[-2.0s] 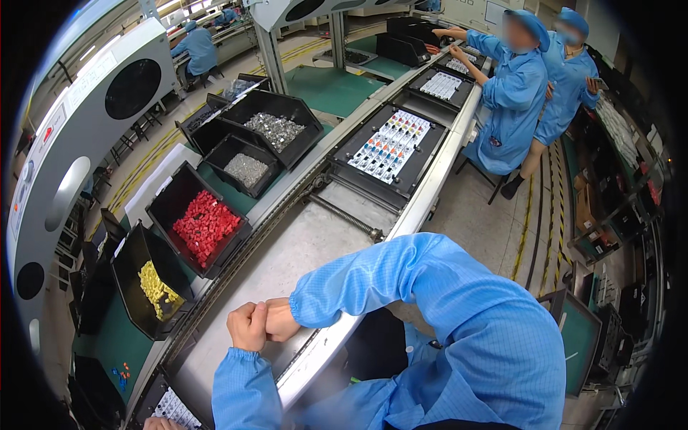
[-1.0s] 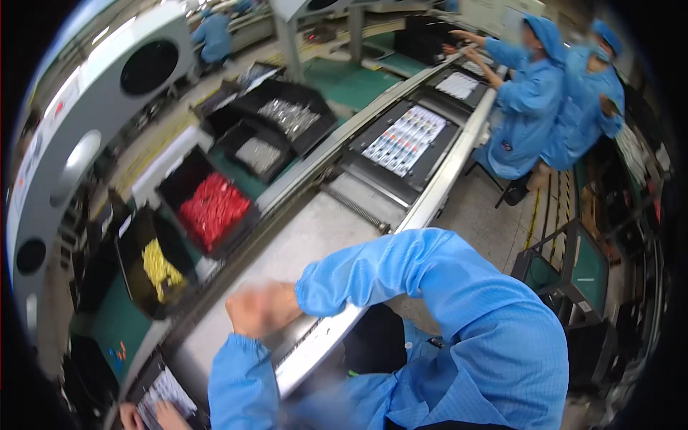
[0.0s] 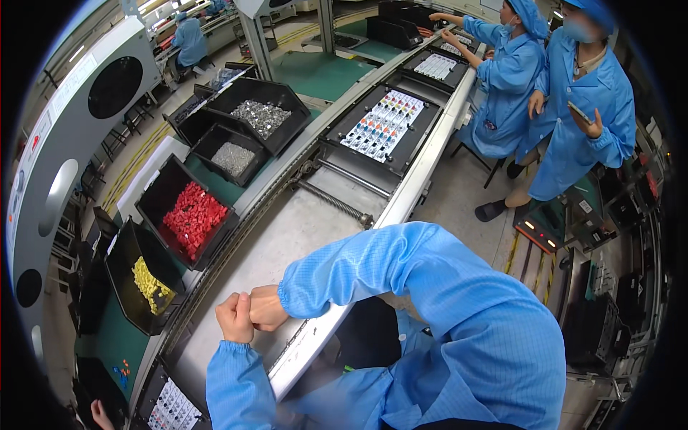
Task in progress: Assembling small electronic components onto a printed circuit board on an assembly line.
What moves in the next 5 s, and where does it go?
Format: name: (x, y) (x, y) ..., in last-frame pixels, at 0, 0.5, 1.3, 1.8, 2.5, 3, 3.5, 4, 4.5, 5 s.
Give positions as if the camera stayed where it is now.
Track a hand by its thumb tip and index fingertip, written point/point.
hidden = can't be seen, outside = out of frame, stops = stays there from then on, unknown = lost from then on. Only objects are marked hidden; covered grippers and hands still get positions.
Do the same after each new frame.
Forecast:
black carrier tray with white circuit boards: (174, 408) (174, 408) (174, 408) (174, 408) (174, 408) (194, 401) (196, 402) (216, 370) (249, 314) (255, 313)
left hand: (244, 294)/(244, 309) (237, 292)/(238, 308) (212, 320)/(207, 323) (231, 319)/(234, 332) (210, 323)/(221, 341) (225, 371)/(219, 373) (230, 369)/(232, 377) (252, 334)/(251, 341) (292, 290)/(281, 299) (162, 258)/(152, 259)
right hand: (259, 323)/(261, 321) (253, 322)/(255, 320) (241, 335)/(230, 335) (255, 307)/(250, 306) (283, 276)/(277, 275) (290, 259)/(283, 260) (292, 257)/(285, 257) (286, 255)/(279, 256) (189, 205)/(181, 200) (194, 234)/(190, 228)

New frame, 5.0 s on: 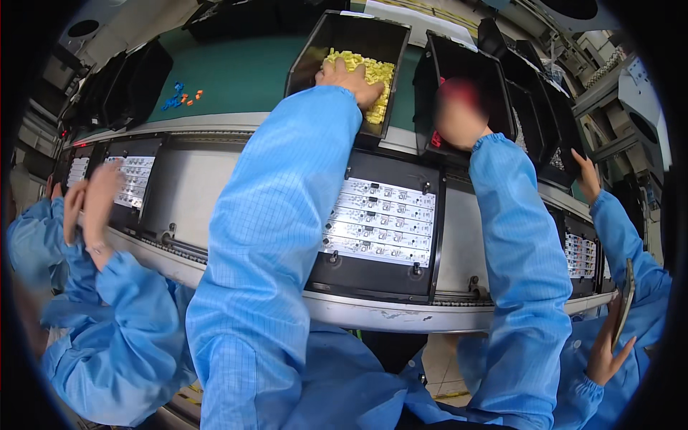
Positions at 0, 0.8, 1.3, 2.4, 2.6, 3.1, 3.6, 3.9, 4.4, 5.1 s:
small yellow component: hidden hidden (355, 69) (374, 197) (371, 195) (372, 196) (369, 195) (372, 196) hidden hidden
left hand: (377, 81)/(360, 66) (388, 79)/(375, 79) (390, 75)/(381, 71) (403, 195)/(410, 184) (402, 194)/(407, 182) (405, 194)/(411, 184) (411, 195)/(415, 185) (428, 196)/(433, 189) (451, 186)/(454, 183) (447, 185)/(453, 181)
right hand: (432, 115)/(429, 103) (464, 93)/(462, 83) (451, 190)/(446, 177) (438, 191)/(432, 185) (439, 193)/(433, 187) (442, 194)/(437, 188) (448, 195)/(444, 189) (490, 147)/(486, 136) (480, 121)/(480, 119) (481, 111)/(477, 110)

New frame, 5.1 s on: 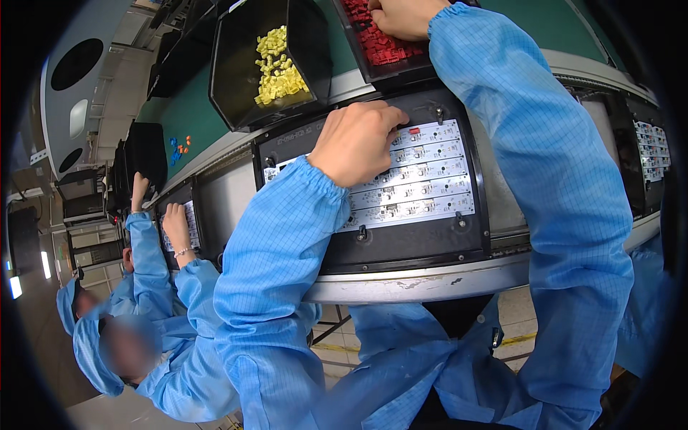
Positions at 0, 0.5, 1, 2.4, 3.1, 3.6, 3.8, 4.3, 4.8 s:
small yellow component: hidden hidden (398, 116) hidden (419, 134) stops
small red component: hidden hidden hidden hidden (490, 185) (476, 176) (449, 145) (439, 150) (436, 153)
left hand: (389, 134)/(400, 121) (398, 136)/(406, 126) (394, 125)/(397, 119) (431, 128)/(443, 109) (259, 88)/(266, 77) (267, 109)/(257, 99) (265, 109)/(258, 103) (261, 99)/(254, 90) (217, 108)/(218, 105)
right hand: (385, 11)/(387, 13) (383, 10)/(373, 7) (396, 11)/(381, 5) outside (484, 207)/(476, 204) (430, 210)/(429, 205) (410, 185)/(399, 177) (405, 177)/(392, 175) (399, 183)/(387, 180)

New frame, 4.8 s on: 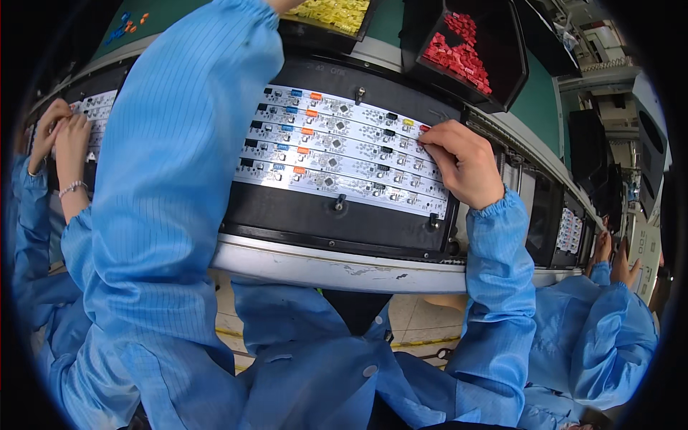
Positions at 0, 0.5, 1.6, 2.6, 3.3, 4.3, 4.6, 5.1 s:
small yellow component: hidden (394, 11) (418, 139) hidden hidden (409, 137) stops
small red component: hidden hidden hidden hidden hidden (473, 155) (470, 140) (442, 126)
left hand: outside (481, 13)/(490, 4) (501, 159)/(505, 158) (477, 137)/(483, 133) (498, 143)/(503, 139) outside outside outside
right hand: (432, 147)/(424, 137) (476, 146)/(474, 136) (522, 50)/(512, 47) (519, 40)/(512, 30) (532, 45)/(524, 31) (495, 166)/(499, 153) (487, 157)/(489, 138) (454, 131)/(454, 122)

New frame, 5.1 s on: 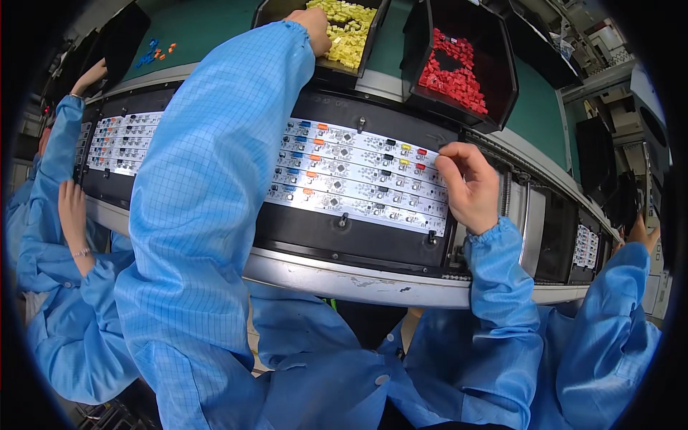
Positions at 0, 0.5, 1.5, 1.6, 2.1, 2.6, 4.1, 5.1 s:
small red component: (439, 154) (419, 182) (424, 182) (421, 182) (436, 179) stops
left hand: (322, 41)/(317, 36) (328, 36)/(321, 34) (334, 16)/(334, 14) (332, 14)/(330, 11) (451, 40)/(460, 30) (485, 168)/(490, 166) (488, 182)/(496, 178) (500, 195)/(511, 187)
right hand: (439, 162)/(440, 154) (432, 183)/(427, 175) (441, 185)/(436, 178) (440, 187)/(435, 179) (517, 142)/(520, 133) (481, 67)/(476, 61) (500, 69)/(499, 62) (536, 82)/(528, 74)

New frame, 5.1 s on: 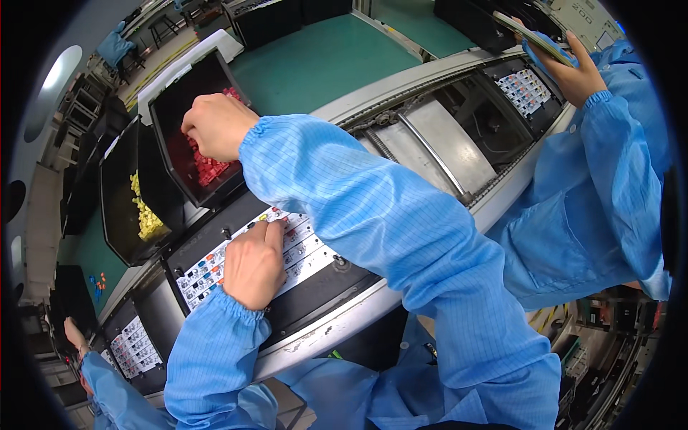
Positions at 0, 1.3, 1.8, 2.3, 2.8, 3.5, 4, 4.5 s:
small yellow component: hidden (189, 263) (213, 240) (260, 239) (218, 254) hidden hidden (218, 285)
small red component: hidden hidden hidden (296, 198) (273, 220) (242, 241) (247, 226) (242, 253)
left hand: (270, 251)/(274, 231) (177, 260)/(183, 243) (206, 244)/(209, 223) (250, 240)/(260, 231) (213, 266)/(218, 257) (221, 275)/(225, 267) (226, 283)/(228, 273) (147, 259)/(146, 255)
right hand: (192, 134)/(189, 134) (207, 260)/(195, 250) (234, 243)/(223, 235) (302, 199)/(296, 197) (278, 224)/(274, 223) (247, 244)/(243, 244) (250, 228)/(246, 224) (249, 259)/(236, 253)

